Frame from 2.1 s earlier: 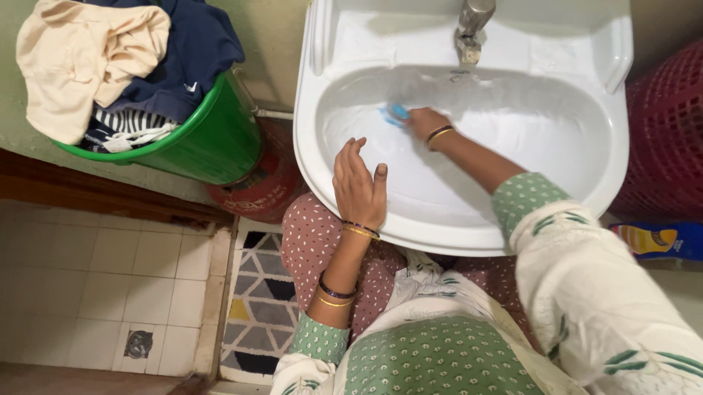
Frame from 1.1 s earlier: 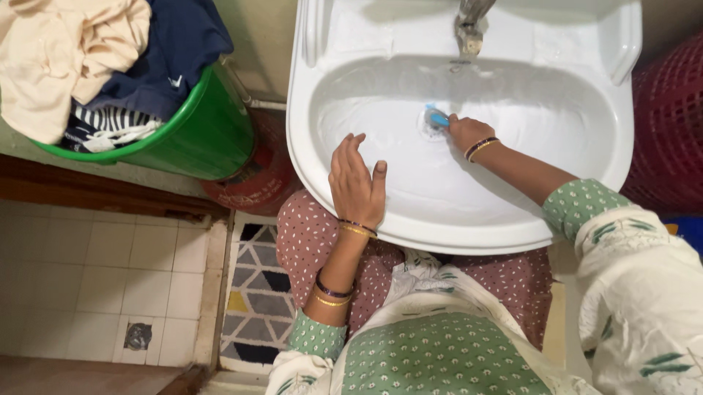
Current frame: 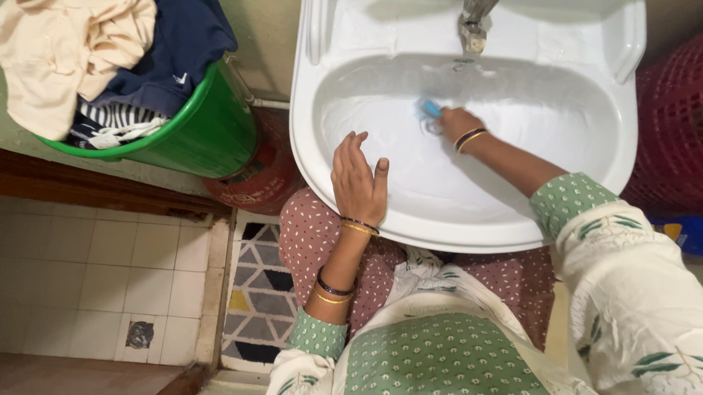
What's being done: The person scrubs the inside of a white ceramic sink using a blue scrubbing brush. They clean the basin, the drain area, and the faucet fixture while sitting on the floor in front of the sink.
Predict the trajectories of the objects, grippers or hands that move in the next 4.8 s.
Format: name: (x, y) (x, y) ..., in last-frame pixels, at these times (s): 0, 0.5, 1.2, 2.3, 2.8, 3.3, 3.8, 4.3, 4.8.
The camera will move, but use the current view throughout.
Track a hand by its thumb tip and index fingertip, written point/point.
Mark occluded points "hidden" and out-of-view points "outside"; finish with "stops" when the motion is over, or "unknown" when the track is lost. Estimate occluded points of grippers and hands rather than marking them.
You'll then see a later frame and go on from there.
blue scrubbing brush: (433, 110) (442, 121) (440, 142) (481, 151) (467, 111) (486, 129) (475, 123) (476, 116) (514, 129)
left hand: (385, 159)/(363, 136) (410, 176)/(389, 145) (392, 163)/(378, 144) (434, 164)/(432, 171) (469, 138)/(453, 140) (472, 134)/(458, 132) (478, 142)/(464, 145) (480, 133)/(471, 134) (513, 139)/(496, 140)
right hand: (439, 128)/(445, 129) (446, 134)/(451, 136) (442, 156)/(450, 158) (502, 150)/(504, 134) (512, 168)/(552, 119) (594, 171)/(606, 137) (615, 167)/(615, 146) (654, 176)/(617, 148) outside/(612, 136)

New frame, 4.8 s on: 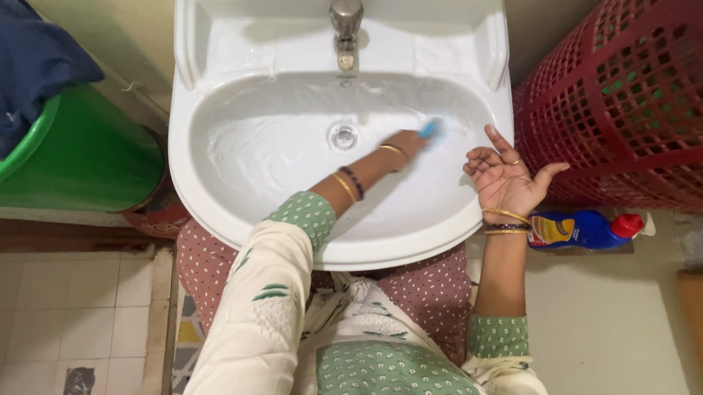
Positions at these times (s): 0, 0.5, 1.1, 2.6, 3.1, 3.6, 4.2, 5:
blue scrubbing brush: (428, 132) (402, 118) (371, 112) (410, 88) (422, 93) (437, 97) (431, 97) (368, 83)
left hand: (427, 142)/(415, 144) (398, 128)/(386, 125) (361, 113)/(354, 111) (406, 99)/(388, 98) (415, 102)/(399, 102) (434, 111)/(415, 114) (426, 106)/(408, 105) (368, 96)/(353, 100)
right hand: (572, 167)/(486, 134) (562, 161)/(482, 135) (557, 154)/(479, 135) (486, 146)/(473, 134) (487, 146)/(473, 135) (487, 147)/(474, 134) (487, 145)/(475, 133) (482, 144)/(471, 134)

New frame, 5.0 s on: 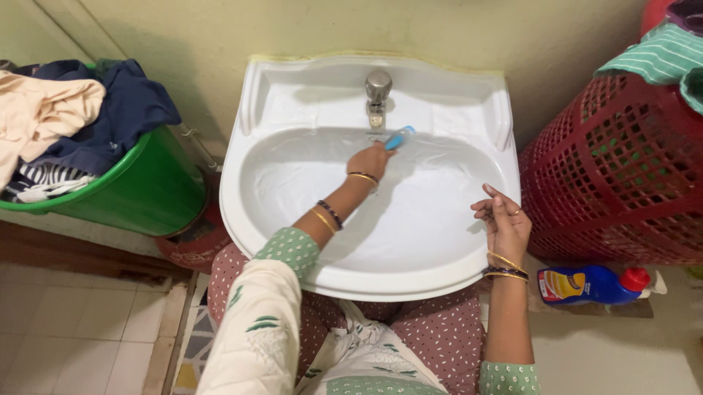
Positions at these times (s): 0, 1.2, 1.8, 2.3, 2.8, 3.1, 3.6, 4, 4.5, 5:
blue scrubbing brush: (395, 140) (332, 131) (322, 125) (301, 127) (277, 131) (301, 128) (393, 137) (464, 145) (278, 133) (320, 135)
left hand: (395, 151)/(380, 154) (335, 140)/(329, 151) (324, 136)/(320, 147) (305, 141)/(306, 148) (286, 138)/(284, 150) (304, 137)/(302, 148) (400, 152)/(395, 152) (446, 162)/(443, 161) (288, 143)/(284, 150) (317, 145)/(305, 150)
right hand: (496, 198)/(486, 189) (485, 195)/(477, 188) (380, 128)/(361, 115) (380, 130)/(359, 118) (380, 131)/(358, 118) (375, 130)/(354, 117) (386, 127)/(365, 116) (387, 124)/(366, 114) (386, 125)/(363, 115) (381, 130)/(357, 118)

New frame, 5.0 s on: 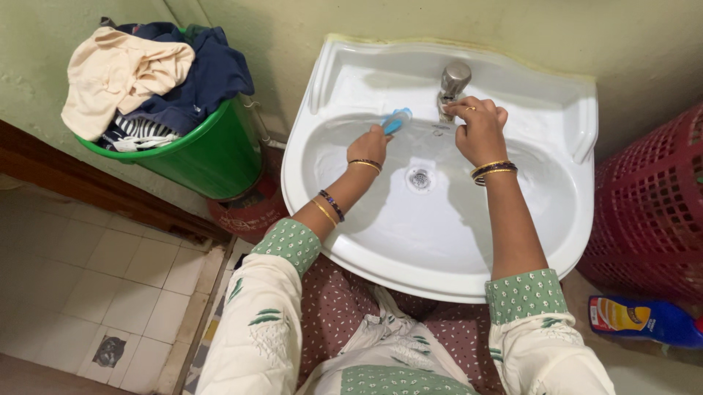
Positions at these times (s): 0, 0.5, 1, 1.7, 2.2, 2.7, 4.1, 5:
blue scrubbing brush: (393, 125) (403, 133) (404, 147) (406, 144) (375, 136) (354, 119) (380, 132) (414, 160)
left hand: (388, 134)/(375, 138) (395, 140)/(379, 140) (399, 150)/(388, 150) (400, 149)/(388, 150) (364, 139)/(360, 143) (349, 126)/(337, 129) (367, 141)/(360, 142) (414, 163)/(400, 159)

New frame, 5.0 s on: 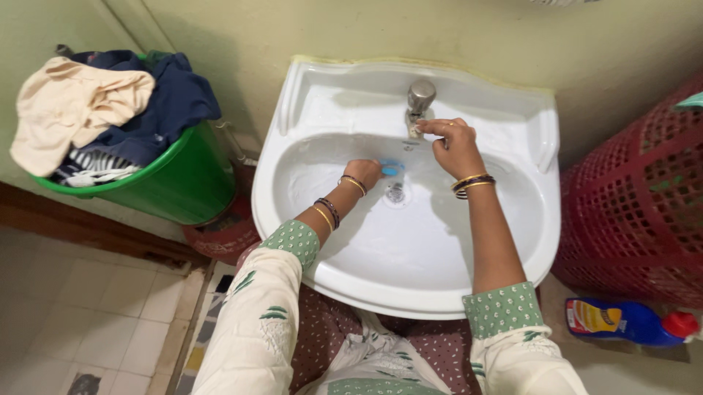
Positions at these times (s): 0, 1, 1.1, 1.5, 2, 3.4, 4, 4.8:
blue scrubbing brush: (389, 170) (475, 163) (464, 178) (466, 180) (426, 179) (395, 237) (389, 252) hidden
left hand: (389, 173)/(375, 169) (465, 175)/(448, 173) (463, 180)/(449, 177) (469, 185)/(452, 183) (417, 185)/(408, 186) (374, 234)/(366, 233) (371, 252)/(351, 250) (291, 207)/(289, 205)
right hand: (441, 142)/(419, 130) (542, 116)/(526, 113) (542, 115)/(527, 113) (544, 116)/(529, 114) (492, 124)/(478, 110) (412, 137)/(409, 125) (405, 139)/(401, 128) (412, 139)/(405, 130)

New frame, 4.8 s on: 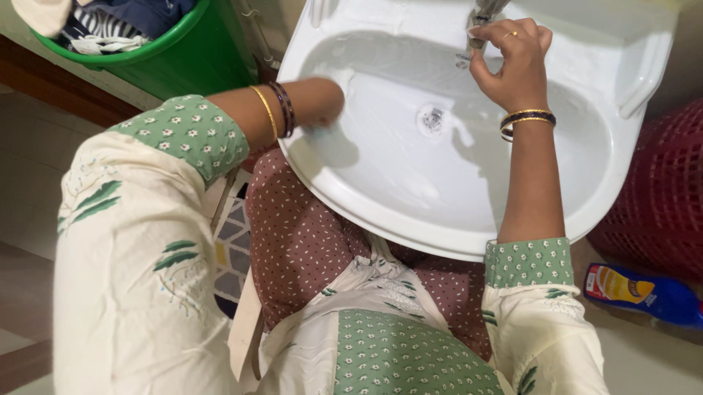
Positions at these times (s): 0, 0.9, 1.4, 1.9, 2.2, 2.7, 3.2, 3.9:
blue scrubbing brush: hidden (440, 196) (448, 165) (443, 141) (504, 151) (376, 77) (522, 153) (511, 193)
left hand: (320, 129)/(317, 126) (418, 191)/(397, 190) (437, 174)/(423, 175) (442, 162)/(429, 155) (493, 163)/(485, 164) (364, 98)/(363, 95) (518, 165)/(491, 165) (499, 197)/(473, 192)
right hand: (481, 56)/(475, 42) (489, 53)/(483, 39) (497, 56)/(491, 43) (518, 57)/(510, 42) (521, 55)/(516, 41) (536, 41)/(530, 27) (594, 146)/(603, 128) (562, 191)/(601, 164)

